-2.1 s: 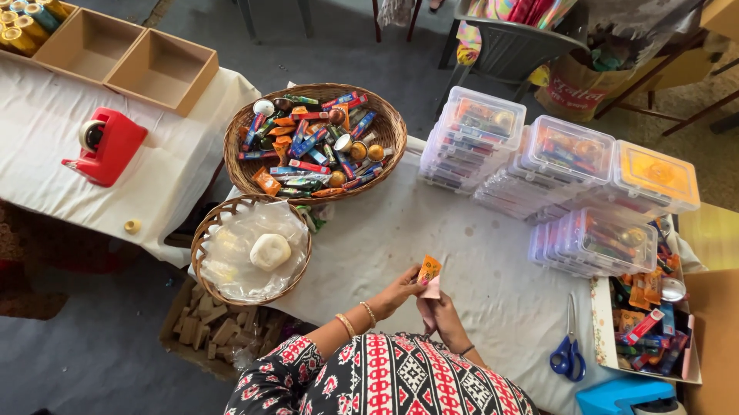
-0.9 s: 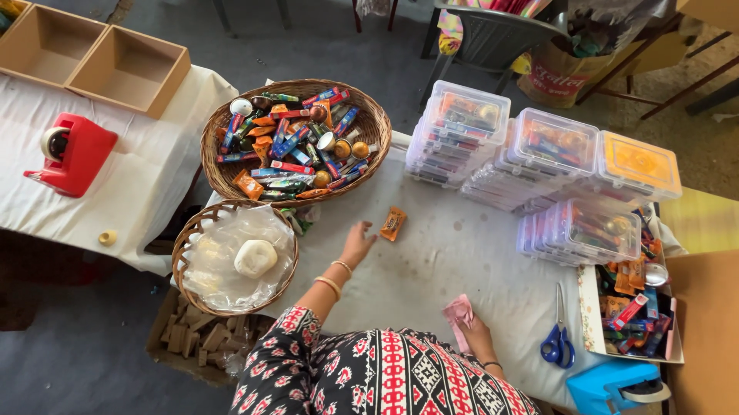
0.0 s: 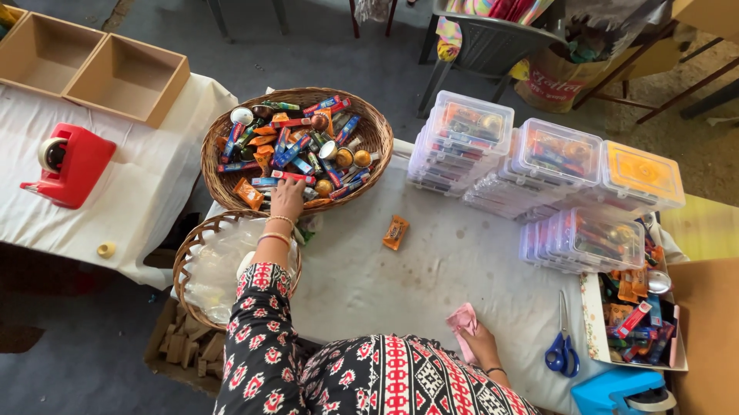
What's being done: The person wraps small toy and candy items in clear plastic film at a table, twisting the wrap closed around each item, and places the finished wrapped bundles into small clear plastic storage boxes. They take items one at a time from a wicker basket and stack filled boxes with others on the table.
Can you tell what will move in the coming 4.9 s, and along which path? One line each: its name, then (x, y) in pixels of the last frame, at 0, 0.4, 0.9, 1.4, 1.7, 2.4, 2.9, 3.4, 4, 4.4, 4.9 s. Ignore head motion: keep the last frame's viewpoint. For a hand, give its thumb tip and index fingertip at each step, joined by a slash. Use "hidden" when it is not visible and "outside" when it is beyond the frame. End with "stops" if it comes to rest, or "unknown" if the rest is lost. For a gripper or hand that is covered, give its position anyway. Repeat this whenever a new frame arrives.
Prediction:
pink cloth: (463, 323) (463, 322) (462, 321) (462, 320) (463, 321) (463, 322) (462, 321) (462, 323) (463, 323) (461, 320) (460, 288)
long white wrapped stick: hidden hidden (267, 180) (314, 155) (350, 134) (354, 156) stops
green bottle-shaped candy: hidden hidden hidden hidden hidden hidden hidden hidden hidden (393, 260) (442, 294)
left hand: (298, 194)/(302, 187) (294, 190)/(299, 183) (308, 188)/(312, 183) (353, 183)/(361, 175) (373, 175)/(377, 172) (332, 188)/(340, 184) (354, 190)/(361, 175) (295, 198)/(295, 190) (321, 184)/(315, 175) (392, 251)/(392, 240) (453, 291)/(461, 283)
right hand: (459, 328)/(466, 320) (459, 326)/(467, 323) (458, 324)/(464, 322) (459, 324)/(465, 322) (459, 324)/(464, 323) (459, 325)/(463, 325) (458, 324)/(464, 323) (459, 325)/(464, 326) (459, 325)/(465, 324) (460, 323)/(465, 310) (442, 303)/(443, 298)

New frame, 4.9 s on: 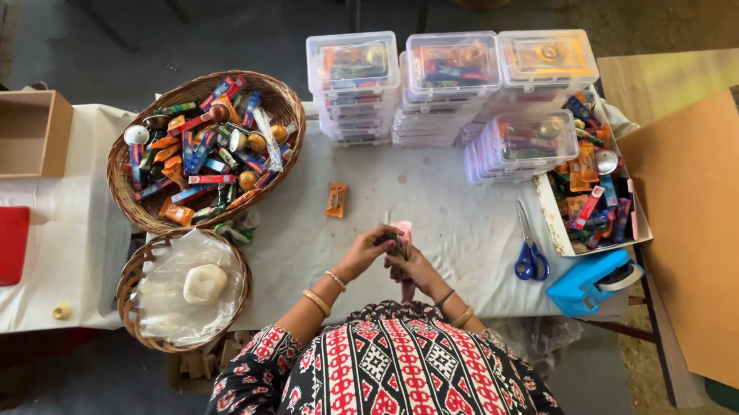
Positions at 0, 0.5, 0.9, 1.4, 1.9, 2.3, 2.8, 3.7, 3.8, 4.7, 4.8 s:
pink cloth: (403, 236) (401, 237) (400, 238) (458, 257) (553, 251) (584, 220) (515, 266) (382, 248) (378, 260) (425, 265) (426, 263)
green bottle-shaped candy: (393, 247) (402, 246) (397, 271) (359, 219) stops
slim red and blue candy box: (588, 207) (588, 207) (588, 207) (588, 207) (588, 207) (588, 207) (525, 222) hidden hidden (340, 222) (340, 221)
left hand: (394, 243)/(400, 232) (404, 247)/(407, 235) (396, 265)/(397, 257) (364, 217)/(364, 203) (367, 262)/(367, 246) (368, 267)/(363, 256) (368, 268)/(364, 251) (385, 259)/(382, 250) (378, 262)/(376, 245) (339, 238)/(329, 232) (338, 242)/(325, 230)
right hand: (388, 257)/(391, 251) (406, 258)/(410, 272) (405, 248)/(404, 239) (464, 253)/(460, 259) (565, 242)/(566, 242) (584, 210)/(608, 208) (526, 241)/(527, 236) (389, 250)/(383, 239) (377, 262)/(370, 245) (424, 270)/(424, 256) (423, 268)/(424, 254)

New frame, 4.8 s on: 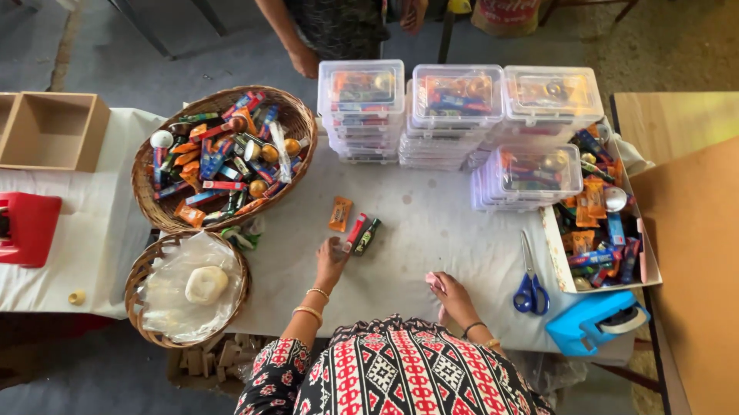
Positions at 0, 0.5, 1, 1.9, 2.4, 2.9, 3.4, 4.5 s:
pink cloth: (434, 282) (510, 279) hidden hidden hidden (380, 251) (375, 258) (438, 272)
round green foil candy with silver base: (614, 198) (614, 198) (619, 190) (397, 247) (386, 253) (376, 259) (373, 254) (370, 204)
left hand: (350, 252)/(339, 239) (345, 264)/(341, 244) (341, 266)/(338, 248) (386, 234)/(403, 230) (365, 237)/(391, 238) (367, 243)/(380, 234) (365, 244)/(382, 241) (374, 207)/(365, 189)
right hand: (431, 287)/(434, 273) (512, 264)/(520, 259) (618, 200)/(636, 194) (401, 252)/(406, 240) (372, 255)/(366, 233) (389, 247)/(389, 232) (384, 264)/(373, 245) (440, 279)/(446, 266)

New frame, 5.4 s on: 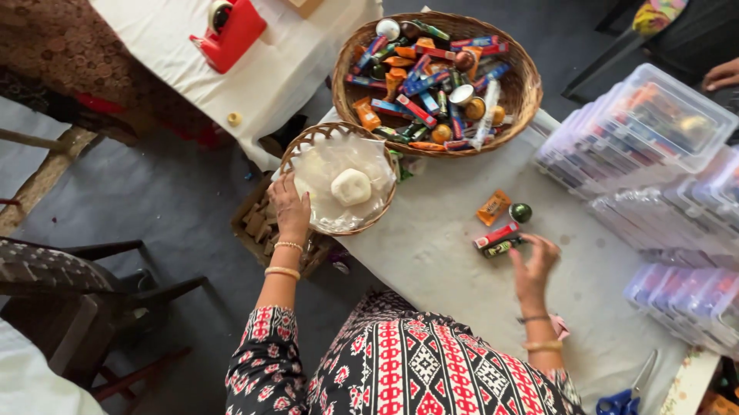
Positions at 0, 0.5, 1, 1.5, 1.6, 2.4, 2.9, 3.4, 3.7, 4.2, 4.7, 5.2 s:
small clear plastic bag: hidden hidden (271, 171) (284, 199) (311, 221) (538, 270) (612, 319) (599, 338) (590, 338) (565, 326) (594, 318) (554, 277)
left hand: (307, 192)/(295, 173) (308, 187)/(299, 174) (281, 176)/(282, 173) (274, 191)/(272, 187) (307, 207)/(308, 198) (481, 246)/(484, 222) (501, 284)/(500, 269) (488, 275)/(485, 273) (488, 269)/(483, 268) (486, 261)/(483, 267) (495, 284)/(502, 241) (455, 285)/(496, 254)
right hand: (510, 253)/(521, 237) (340, 208)/(336, 169) (340, 198)/(347, 159) (356, 185)/(351, 167) (381, 183)/(371, 171) (511, 284)/(519, 273) (552, 298)/(570, 286) (564, 306)/(573, 306) (560, 307)/(567, 308) (520, 311)/(499, 299) (536, 307)/(506, 271) (528, 276)/(490, 264)

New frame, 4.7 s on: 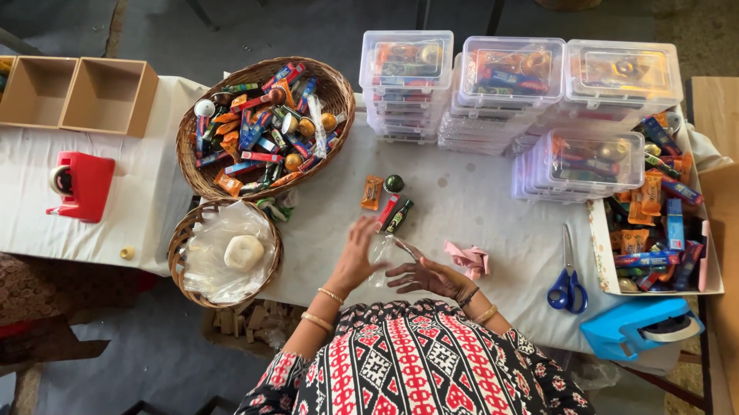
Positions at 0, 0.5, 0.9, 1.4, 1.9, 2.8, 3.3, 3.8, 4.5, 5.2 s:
green bottle-shaped candy: (398, 217) (398, 217) (400, 221) (429, 233) (420, 245) (389, 256) (396, 248) stops
slim red and blue candy box: (387, 212) (387, 212) (387, 212) (387, 212) (387, 212) (387, 212) (387, 212) (401, 212) (465, 238) (458, 248)
small clear plastic bag: (395, 256) (383, 235) (379, 224) (379, 224) (400, 228) (388, 241) (392, 242) (390, 241) (397, 245) (397, 247)
left hand: (392, 259)/(378, 221) (375, 277)/(385, 232) (367, 276)/(360, 229) (383, 263)/(383, 217) (392, 244)/(379, 215) (369, 245)/(369, 243) stops
right hand: (423, 260)/(396, 242) (418, 235)/(390, 243) (414, 220)/(405, 205) (444, 243)/(442, 234) (436, 254)/(433, 242) (410, 266)/(401, 250) (433, 209)/(430, 205) (416, 216)/(416, 208) (485, 243)/(473, 244) (479, 249)/(474, 253)

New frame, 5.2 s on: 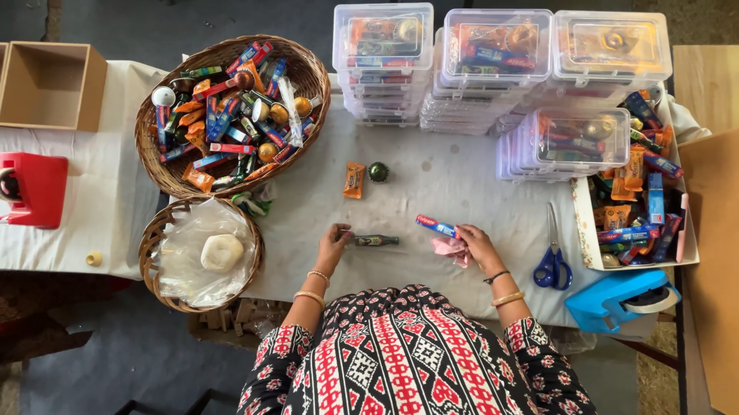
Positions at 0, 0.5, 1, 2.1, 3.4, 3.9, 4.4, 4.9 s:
orange candy packet: (353, 180) (353, 180) (353, 180) (353, 180) (356, 176) (346, 163) (393, 224) (417, 199)
slim red and blue candy box: (438, 226) (403, 230) (379, 228) (380, 225) (379, 212) stops
small clear plastic bag: (375, 231) (374, 231) (375, 228) (376, 225) (377, 204) stops
left hand: (349, 232)/(349, 227) (348, 232)/(348, 227) (349, 232)/(348, 227) (349, 232)/(349, 225) (348, 186)/(341, 181) (334, 168)/(329, 168) (381, 230)/(379, 221) (357, 236)/(341, 205)
right hand: (459, 226)/(454, 230) (419, 229)/(422, 235) (399, 225)/(395, 220) (401, 222)/(394, 218) (424, 214)/(420, 204) (447, 226)/(443, 218) (402, 221)/(399, 206) (428, 196)/(434, 188)

